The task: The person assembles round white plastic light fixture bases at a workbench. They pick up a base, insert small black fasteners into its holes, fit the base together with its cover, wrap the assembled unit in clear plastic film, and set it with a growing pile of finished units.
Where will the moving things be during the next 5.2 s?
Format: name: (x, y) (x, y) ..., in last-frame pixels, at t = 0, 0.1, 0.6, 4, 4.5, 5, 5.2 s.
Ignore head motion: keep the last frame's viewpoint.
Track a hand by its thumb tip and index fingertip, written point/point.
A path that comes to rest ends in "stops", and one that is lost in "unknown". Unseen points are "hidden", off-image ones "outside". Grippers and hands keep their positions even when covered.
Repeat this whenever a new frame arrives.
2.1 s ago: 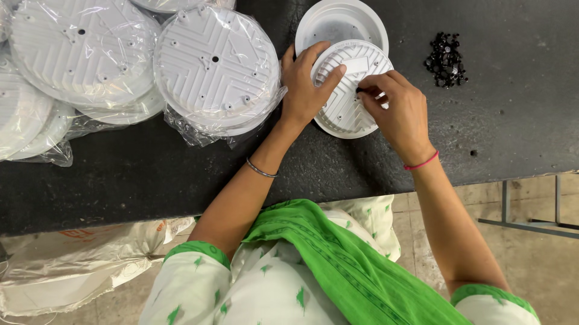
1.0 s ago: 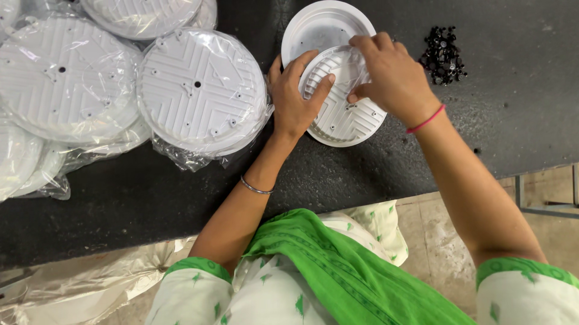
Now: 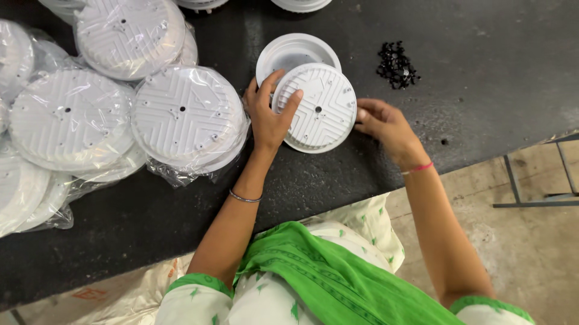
round white ribbed fixture base: (315, 107) (318, 115) (322, 37) hidden hidden hidden hidden
small black fastener: (318, 109) (318, 116) (308, 54) hidden hidden hidden hidden
left hand: (302, 97)/(284, 75) (299, 98)/(285, 77) (283, 85)/(271, 71) unknown
right hand: (363, 111)/(357, 102) (363, 123)/(355, 115) (363, 71)/(363, 60) unknown

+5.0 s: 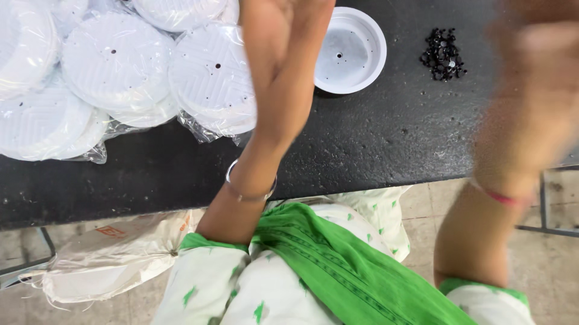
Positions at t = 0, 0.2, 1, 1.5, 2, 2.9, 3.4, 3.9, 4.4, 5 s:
round white ribbed fixture base: (346, 51) (346, 51) (354, 25) (347, 74) (343, 72) (343, 63) (341, 63) (340, 65) (340, 64) (336, 63)
small black fastener: hidden hidden hidden hidden hidden hidden hidden (432, 74) (361, 57) (348, 60)
left hand: (304, 21)/outside (319, 28)/(317, 4) (279, 24)/(294, 7) (310, 33)/(328, 33) (325, 46)/(323, 29) (318, 40)/(314, 32) (319, 39)/(314, 30) (319, 40)/(316, 33) (329, 45)/(318, 30) (329, 44)/(317, 29)
right hand: (497, 38)/(511, 2) (374, 83)/(376, 69) (387, 70)/(389, 58) (399, 75)/(386, 70) (392, 77)/(392, 68) (439, 74)/(448, 73) (434, 78)/(443, 71) (431, 79)/(441, 73) (365, 63)/(366, 51) (350, 65)/(349, 54)

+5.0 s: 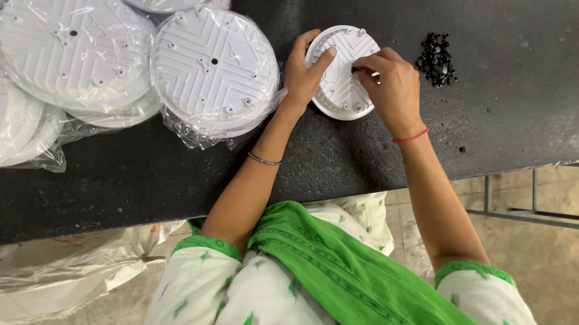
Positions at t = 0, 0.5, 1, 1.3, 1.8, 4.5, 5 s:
pair of round white fixture bases: (214, 68) (214, 68) (214, 68) (214, 68) (214, 68) (214, 68) (234, 69)
clear plastic bag: (214, 75) (214, 75) (214, 75) (214, 75) (214, 75) (214, 75) (237, 77)
left hand: (333, 50)/(319, 31) (331, 51)/(319, 33) (330, 48)/(319, 31) (330, 47)/(317, 29) (330, 50)/(318, 33) (185, 1)/outside (194, 52)/(172, 34)
right hand: (357, 74)/(356, 63) (365, 67)/(374, 30) (356, 75)/(364, 19) (352, 73)/(361, 27) (350, 71)/(361, 19) (407, 88)/(406, 86) (286, 91)/(283, 70)

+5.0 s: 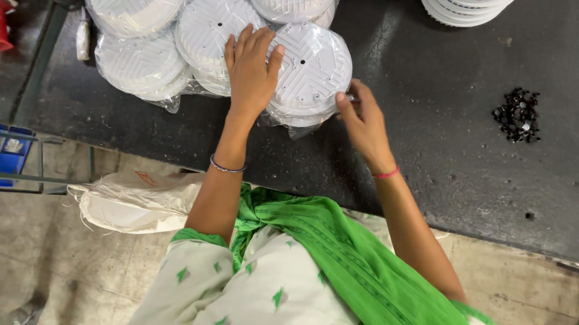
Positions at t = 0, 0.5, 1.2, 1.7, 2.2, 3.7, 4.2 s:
pair of round white fixture bases: (306, 69) (361, 112) (387, 131) (385, 139) (380, 148) (381, 151) (379, 161)
clear plastic bag: (306, 74) (358, 116) (388, 130) (386, 140) (381, 149) (381, 152) (379, 163)
left hand: (282, 49)/(272, 35) (323, 77)/(331, 72) (384, 164)/(380, 104) (372, 159)/(385, 120) (368, 155)/(370, 147) (376, 140)/(372, 138) (378, 157)/(381, 148)
right hand: (341, 94)/(345, 79) (388, 124)/(389, 106) (378, 169)/(403, 124) (379, 162)/(397, 130) (386, 166)/(390, 155) (399, 164)/(404, 163) (389, 165)/(395, 152)

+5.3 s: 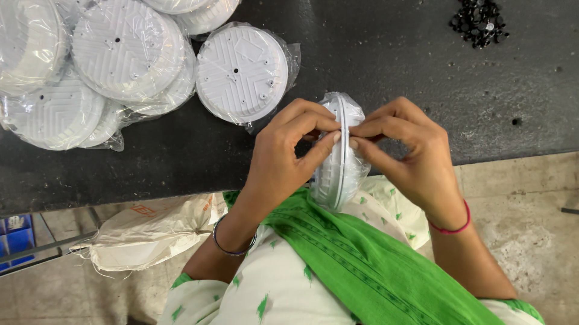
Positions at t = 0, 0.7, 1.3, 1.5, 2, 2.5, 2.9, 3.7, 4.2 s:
pair of round white fixture bases: (340, 150) (346, 92) (346, 103) (340, 105) (371, 114) (383, 114) (394, 111) (382, 53) (382, 53)
clear plastic bag: (340, 150) (346, 96) (346, 103) (346, 100) (405, 108) (400, 113) (381, 109) (288, 83) (320, 134)
left hand: (337, 136)/(336, 127) (292, 95)/(288, 93) (333, 104)/(330, 95) (294, 77)/(287, 77) (383, 95)/(377, 90) (335, 105)/(322, 81) (316, 108)/(311, 112) (230, 98)/(232, 103) (311, 142)/(303, 131)
right hand: (354, 143)/(355, 129) (403, 113)/(404, 111) (369, 109)/(370, 103) (418, 86)/(416, 91) (400, 113)/(418, 94) (416, 116)/(422, 93) (432, 114)/(439, 89) (326, 121)/(347, 41) (330, 164)/(329, 121)

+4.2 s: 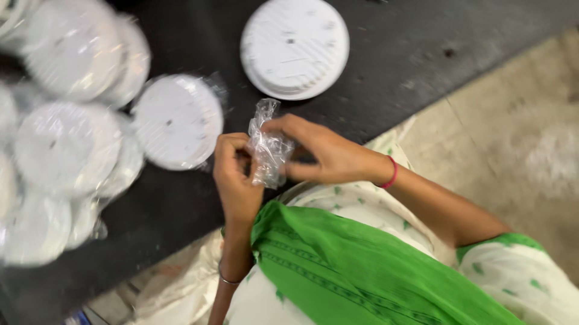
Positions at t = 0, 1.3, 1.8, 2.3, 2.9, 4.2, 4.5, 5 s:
pair of round white fixture bases: (295, 47) (295, 47) (295, 47) (304, 40) (299, 71) (297, 62) stops
small black fastener: hidden hidden hidden hidden hidden hidden outside (307, 36)
left hand: (266, 155)/(253, 148) (341, 137)/(340, 131) (341, 135)/(341, 129) (287, 91)/(273, 84) (253, 88)/(246, 64) (244, 54)/(249, 43) stops
right hand: (288, 169)/(268, 130) (378, 94)/(378, 87) (375, 95)/(375, 86) (383, 104)/(385, 90) (540, 83)/(533, 88) (398, 0)/outside outside (315, 39)/(310, 25)

